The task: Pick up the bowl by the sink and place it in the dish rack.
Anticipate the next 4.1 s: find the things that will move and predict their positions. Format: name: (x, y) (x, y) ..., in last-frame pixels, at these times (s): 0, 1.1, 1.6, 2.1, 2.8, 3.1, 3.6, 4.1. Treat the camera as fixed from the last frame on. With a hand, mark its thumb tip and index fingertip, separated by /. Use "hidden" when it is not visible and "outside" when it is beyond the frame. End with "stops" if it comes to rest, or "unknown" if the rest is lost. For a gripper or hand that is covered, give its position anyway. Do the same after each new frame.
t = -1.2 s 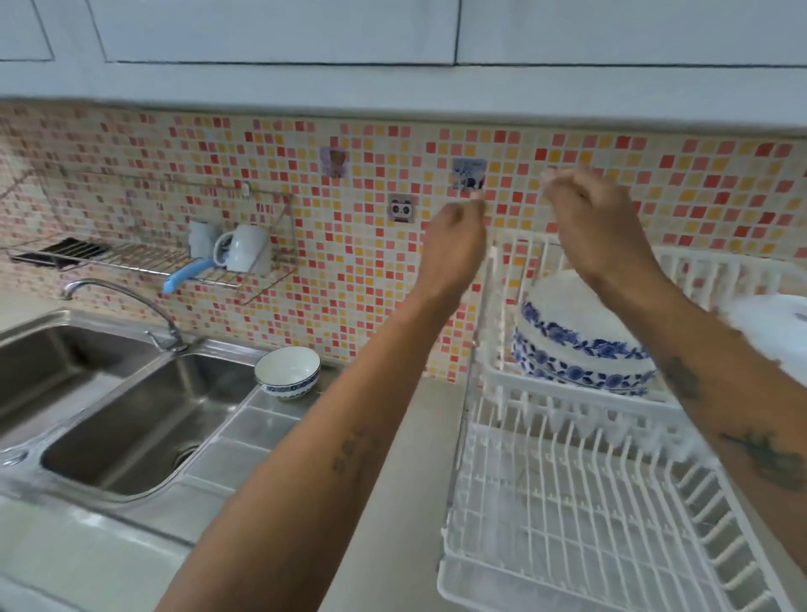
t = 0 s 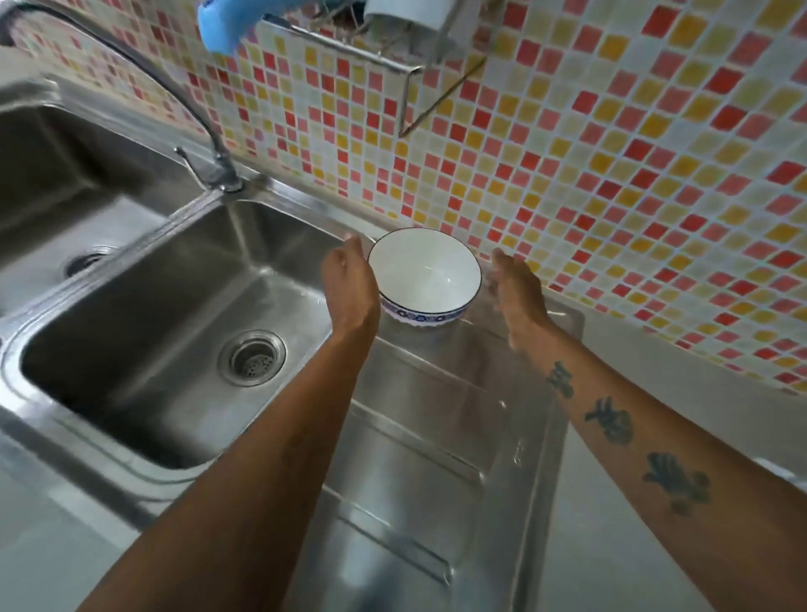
white bowl with blue patterned band: (424, 276) (533, 293) hidden hidden hidden hidden hidden hidden
left hand: (348, 233)/(366, 246) (423, 232)/(487, 233) unknown
right hand: (495, 253)/(483, 272) (662, 263)/(624, 250) unknown

